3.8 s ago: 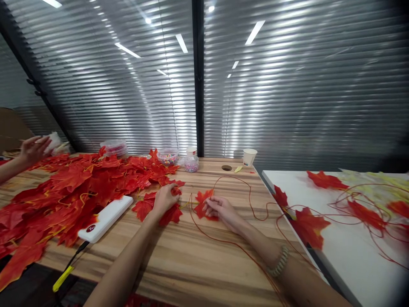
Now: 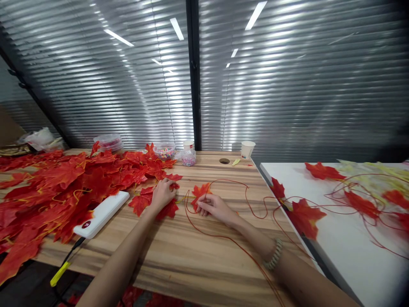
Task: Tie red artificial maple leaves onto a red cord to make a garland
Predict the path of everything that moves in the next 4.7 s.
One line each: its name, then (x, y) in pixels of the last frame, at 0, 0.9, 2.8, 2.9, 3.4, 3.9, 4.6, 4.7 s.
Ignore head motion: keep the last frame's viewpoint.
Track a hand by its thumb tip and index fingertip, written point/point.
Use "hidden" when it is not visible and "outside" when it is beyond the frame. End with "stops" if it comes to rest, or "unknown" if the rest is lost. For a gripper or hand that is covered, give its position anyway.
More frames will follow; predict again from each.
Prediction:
left hand: (175, 189)/(177, 185) (175, 189)/(178, 186) (182, 191)/(178, 185) (183, 192)/(178, 185) (182, 193)/(181, 186) (182, 198)/(183, 185) stops
right hand: (197, 202)/(198, 206) (196, 203)/(197, 207) (203, 190)/(204, 198) (203, 190)/(203, 198) (203, 191)/(203, 199) stops

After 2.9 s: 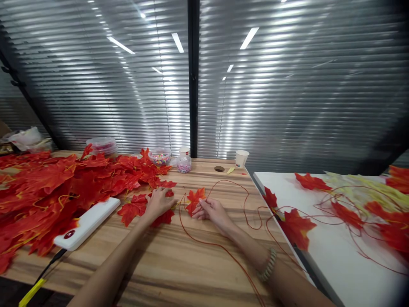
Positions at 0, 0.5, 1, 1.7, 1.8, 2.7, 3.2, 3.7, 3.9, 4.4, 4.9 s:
right hand: (199, 198)/(198, 207) (198, 199)/(198, 208) (197, 200)/(197, 208) (197, 201)/(197, 209) (197, 202)/(197, 209) (194, 206)/(195, 213) (194, 206)/(194, 215) (193, 208)/(193, 216) stops

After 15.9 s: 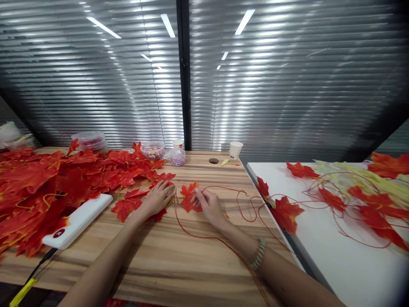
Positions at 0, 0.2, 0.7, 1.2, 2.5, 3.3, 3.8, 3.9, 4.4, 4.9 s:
small orange-red maple leaf: (189, 196) (190, 193) (190, 194) (193, 189) (195, 184) (199, 182) (202, 182) (201, 183) (201, 182) (200, 179)
red maple leaf: (158, 215) (160, 213) (162, 215) (167, 213) (167, 208) (172, 203) (175, 202) stops
right hand: (197, 190)/(193, 198) (203, 187)/(196, 190) (201, 186)/(195, 191) (197, 190)/(191, 196) (202, 188)/(196, 196) (204, 187)/(198, 198) (202, 188)/(198, 200) (203, 187)/(199, 198) (205, 187)/(199, 194) (201, 190)/(197, 200)

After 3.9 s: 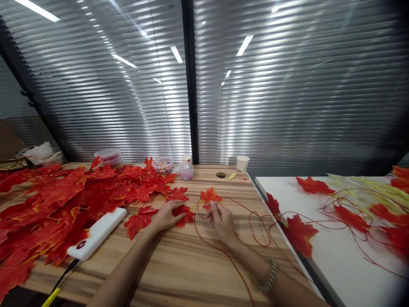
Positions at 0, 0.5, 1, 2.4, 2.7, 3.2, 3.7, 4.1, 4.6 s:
small orange-red maple leaf: (210, 198) (210, 197) (209, 194) (199, 202) (200, 199) (205, 198) (207, 197) (211, 197) (209, 188)
red maple leaf: (183, 215) (184, 214) (185, 214) hidden (175, 210) (180, 215) (191, 229) (189, 224) (191, 222)
thin red cord: (250, 217) (249, 217) (248, 218) (249, 218) (249, 218) (248, 218) (243, 211) (244, 216) (244, 215)
right hand: (212, 202)/(208, 213) (214, 201)/(208, 208) (210, 205)/(207, 215) (208, 211)/(204, 219) (211, 207)/(209, 218) (209, 208)/(206, 218) (208, 206)/(205, 214) (207, 210)/(202, 211) (203, 208)/(198, 207)

